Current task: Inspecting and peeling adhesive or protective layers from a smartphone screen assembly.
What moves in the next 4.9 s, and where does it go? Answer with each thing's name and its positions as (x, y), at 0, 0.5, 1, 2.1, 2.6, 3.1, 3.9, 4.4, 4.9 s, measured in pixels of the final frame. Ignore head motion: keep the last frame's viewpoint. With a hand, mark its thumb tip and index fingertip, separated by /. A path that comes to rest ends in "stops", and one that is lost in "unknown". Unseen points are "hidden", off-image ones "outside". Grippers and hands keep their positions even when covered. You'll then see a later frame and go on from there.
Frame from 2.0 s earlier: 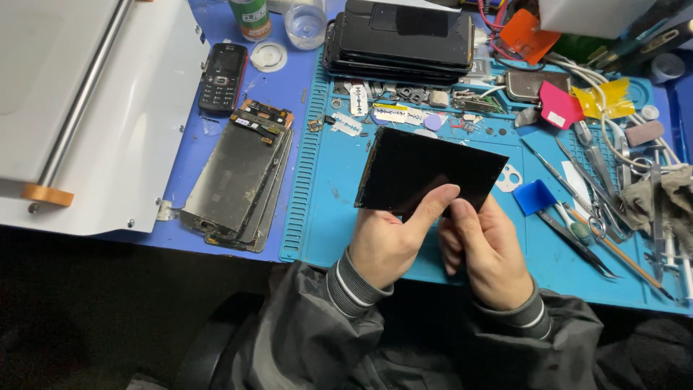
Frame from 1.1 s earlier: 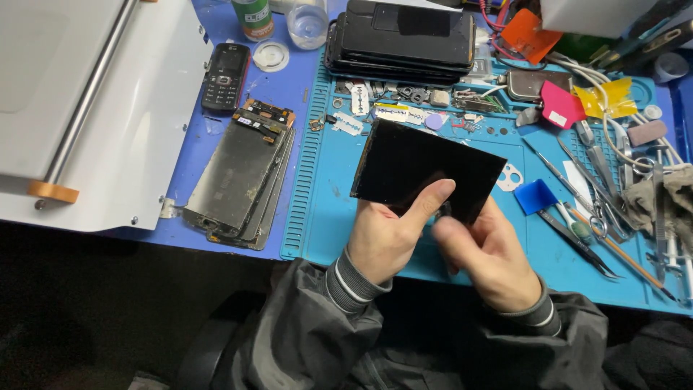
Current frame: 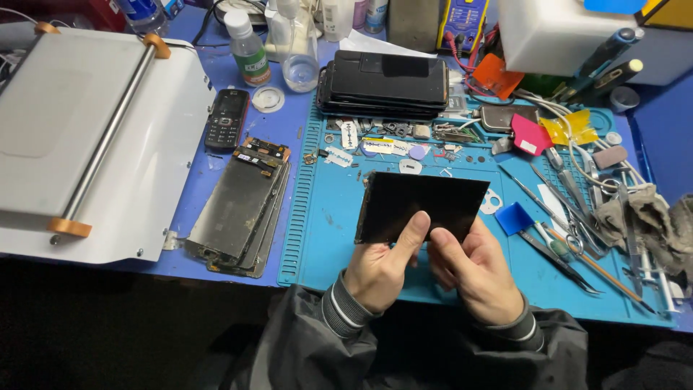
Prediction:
black smartphone screen panel: (420, 209) (426, 212) (431, 222) (420, 212) (408, 201) (408, 200) (422, 212) (410, 206) (403, 204)
left hand: (424, 219)/(411, 259) (428, 223)/(396, 271) (432, 232)/(448, 252) (413, 217)/(425, 266) (400, 201)/(417, 263) (403, 196)/(414, 261) (428, 214)/(433, 263) (404, 211)/(422, 263) (393, 204)/(415, 251)
right hand: (440, 232)/(433, 215) (443, 232)/(438, 223) (446, 234)/(442, 225) (456, 230)/(436, 234) (448, 232)/(433, 216) (439, 237)/(431, 203) (461, 224)/(444, 218) (449, 236)/(433, 218) (435, 240)/(428, 226)

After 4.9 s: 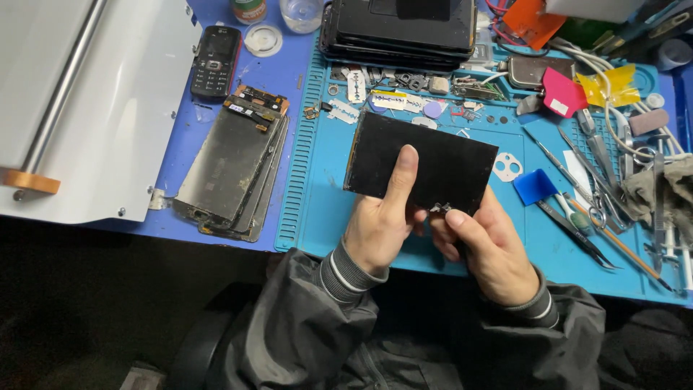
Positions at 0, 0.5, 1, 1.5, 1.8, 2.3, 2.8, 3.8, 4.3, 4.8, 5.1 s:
left hand: (410, 164)/(429, 216) (406, 157)/(428, 215) (406, 154)/(430, 212) (429, 166)/(440, 208) (406, 145)/(423, 160) (411, 150)/(427, 191) (425, 159)/(432, 162) (415, 157)/(416, 200) (409, 145)/(421, 176) (410, 152)/(421, 198) (411, 156)/(421, 180)
right hand: (454, 205)/(447, 190) (446, 205)/(441, 191) (449, 199)/(443, 197) (458, 196)/(448, 201) (439, 215)/(433, 200) (445, 205)/(439, 193) (450, 199)/(437, 196) (454, 215)/(435, 214) (432, 224)/(427, 215) (440, 215)/(431, 218) (448, 217)/(431, 211)

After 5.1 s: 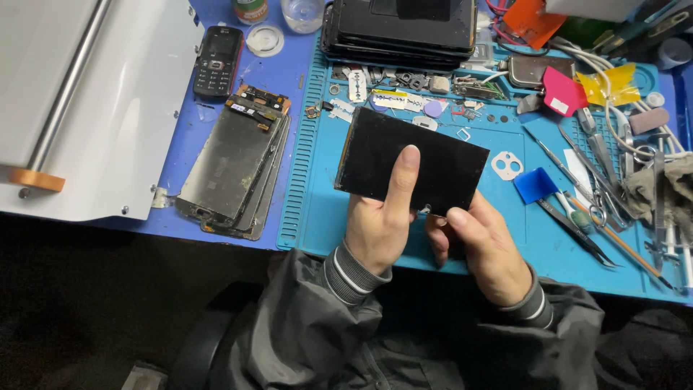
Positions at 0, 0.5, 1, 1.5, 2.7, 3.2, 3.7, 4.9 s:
black smartphone screen panel: (410, 163) (406, 164) (401, 160) (424, 168) (432, 183) (424, 175) (420, 165) (420, 167)
left hand: (410, 156)/(421, 180) (405, 152)/(425, 167) (397, 147)/(415, 161) (427, 166)/(439, 178) (438, 172)/(435, 223) (428, 170)/(433, 225) (411, 161)/(426, 235) (420, 164)/(430, 242)
right hand: (448, 217)/(430, 211) (450, 213)/(436, 221) (449, 217)/(429, 218) (434, 207)/(443, 214) (448, 204)/(446, 217) (457, 212)/(442, 212) (450, 217)/(442, 204) (462, 211)/(442, 200)

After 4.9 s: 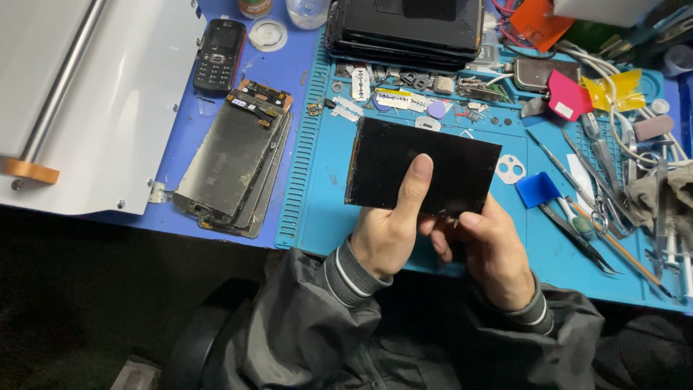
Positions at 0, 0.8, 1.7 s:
right hand: (463, 213)/(443, 201) (447, 208)/(442, 207) (469, 210)/(439, 203)

